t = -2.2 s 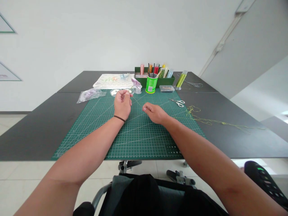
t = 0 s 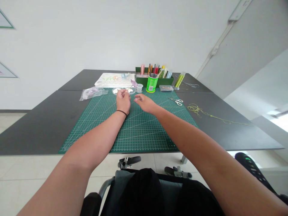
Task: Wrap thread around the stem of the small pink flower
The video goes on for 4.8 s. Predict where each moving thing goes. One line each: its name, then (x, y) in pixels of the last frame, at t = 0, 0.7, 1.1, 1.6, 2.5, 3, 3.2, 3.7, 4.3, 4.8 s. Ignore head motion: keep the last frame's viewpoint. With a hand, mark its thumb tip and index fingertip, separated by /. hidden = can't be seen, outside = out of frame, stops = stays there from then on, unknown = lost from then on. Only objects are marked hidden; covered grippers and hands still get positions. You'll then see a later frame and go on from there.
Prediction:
small pink flower with stem: (134, 83) (133, 84) (132, 83) (137, 85) (146, 89) (151, 95) (152, 93) (152, 95) (153, 95) (158, 107)
yellow-green thread: (195, 109) (195, 110) (198, 109) (215, 118) (195, 108) (194, 108) (193, 108) (194, 107) stops
left hand: (127, 90)/(127, 92) (126, 91)/(126, 92) (126, 90)/(125, 91) (129, 91)/(128, 92) (137, 94)/(137, 95) (141, 98)/(141, 98) (141, 98)/(141, 99) (141, 99)/(142, 100) (144, 101)/(143, 103) (147, 106)/(146, 108)
right hand: (135, 99)/(134, 97) (149, 103)/(148, 104) (170, 103)/(168, 103) (173, 94)/(170, 89) (138, 102)/(139, 104) (143, 107)/(143, 109) (143, 107)/(143, 108) (145, 106)/(144, 106) (150, 101)/(147, 102) (155, 96)/(153, 97)

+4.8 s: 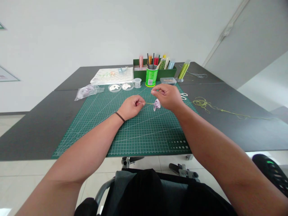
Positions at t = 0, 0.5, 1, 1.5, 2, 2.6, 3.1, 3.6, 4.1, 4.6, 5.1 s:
small pink flower with stem: (157, 104) (159, 110) (160, 107) (153, 90) (148, 87) (151, 91) (157, 106) (161, 108) (159, 100) (152, 88) (150, 89)
left hand: (144, 104)/(142, 106) (147, 107)/(145, 109) (147, 105)/(145, 106) (140, 95)/(139, 96) (136, 93)/(136, 94) (140, 98)/(140, 101) (144, 104)/(144, 106) (148, 106)/(146, 107) (146, 100)/(144, 101) (139, 93)/(139, 96) (137, 95)/(136, 96)
right hand: (152, 92)/(151, 93) (150, 95)/(151, 97) (147, 101)/(149, 102) (142, 107)/(143, 108) (143, 105)/(143, 108) (148, 99)/(145, 100) (151, 93)/(149, 96) (151, 93)/(150, 95) (145, 101)/(146, 104) (143, 104)/(142, 106) (142, 107)/(142, 111)

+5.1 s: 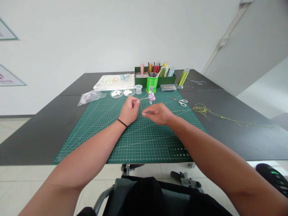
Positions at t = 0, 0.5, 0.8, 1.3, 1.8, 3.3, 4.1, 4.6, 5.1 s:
small pink flower with stem: (151, 97) (151, 99) (153, 110) (160, 117) (161, 113) (151, 109) (160, 114) (158, 108) (151, 97)
left hand: (139, 102)/(138, 102) (140, 104)/(140, 105) (143, 105)/(143, 107) (148, 113)/(148, 115) (148, 110)/(147, 112) (142, 104)/(142, 106) (147, 110)/(147, 112) (144, 105)/(143, 106) (138, 100)/(138, 100)
right hand: (143, 114)/(143, 117) (146, 110)/(145, 113) (151, 104)/(148, 105) (153, 100)/(151, 102) (150, 102)/(150, 104) (149, 104)/(146, 105) (151, 100)/(151, 101) (144, 109)/(146, 110) (141, 113)/(139, 114)

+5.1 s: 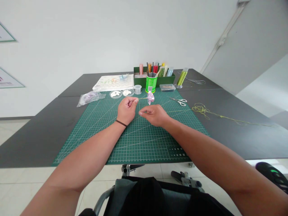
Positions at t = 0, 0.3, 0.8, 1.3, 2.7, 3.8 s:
small pink flower with stem: (150, 97) (151, 99) (152, 111) (157, 113) (157, 105) (146, 96)
left hand: (137, 100)/(137, 101) (138, 101)/(138, 103) (142, 105)/(142, 106) (145, 108)/(145, 110) (144, 103)/(142, 105) (138, 99)/(138, 101)
right hand: (140, 113)/(139, 115) (142, 112)/(140, 115) (148, 105)/(145, 106) (152, 99)/(149, 102) (141, 113)/(142, 114) (161, 95)/(155, 93)

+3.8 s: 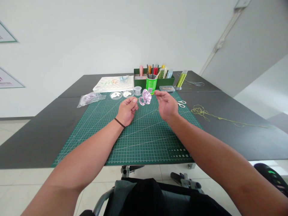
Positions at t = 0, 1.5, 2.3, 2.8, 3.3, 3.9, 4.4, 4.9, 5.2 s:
small pink flower with stem: (146, 97) (148, 109) (143, 114) (141, 114) (141, 113) (142, 115) (139, 115) (136, 115) (137, 117)
left hand: (138, 100)/(138, 102) (142, 104)/(142, 104) (144, 104)/(144, 107) (145, 108)/(143, 104) (145, 107)/(141, 104) (146, 105)/(145, 108) (144, 105)/(143, 106) (143, 106)/(141, 107) (145, 108)/(142, 109)
right hand: (161, 97)/(154, 95) (141, 105)/(147, 109) (144, 105)/(145, 107) (143, 105)/(144, 108) (143, 102)/(145, 104) (143, 104)/(145, 104) (146, 104)/(143, 105) (147, 105)/(147, 101) (143, 109)/(144, 108)

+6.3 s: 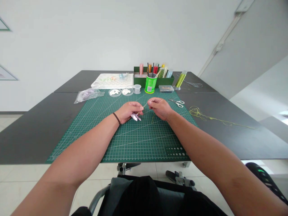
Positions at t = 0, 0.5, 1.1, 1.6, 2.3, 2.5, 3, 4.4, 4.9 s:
left hand: (145, 109)/(142, 109) (144, 109)/(142, 110) (144, 110)/(142, 111) (145, 110)/(142, 110) (145, 109)/(141, 110) (145, 108)/(142, 109) (145, 108)/(142, 110) (143, 105)/(142, 106) (141, 104)/(141, 105)
right hand: (147, 102)/(148, 103) (149, 103)/(149, 102) (150, 101)/(150, 103) (151, 99)/(151, 101) (144, 103)/(144, 107) (143, 103)/(144, 105) (143, 107)/(145, 107) (144, 104)/(147, 105) (144, 106)/(146, 107)

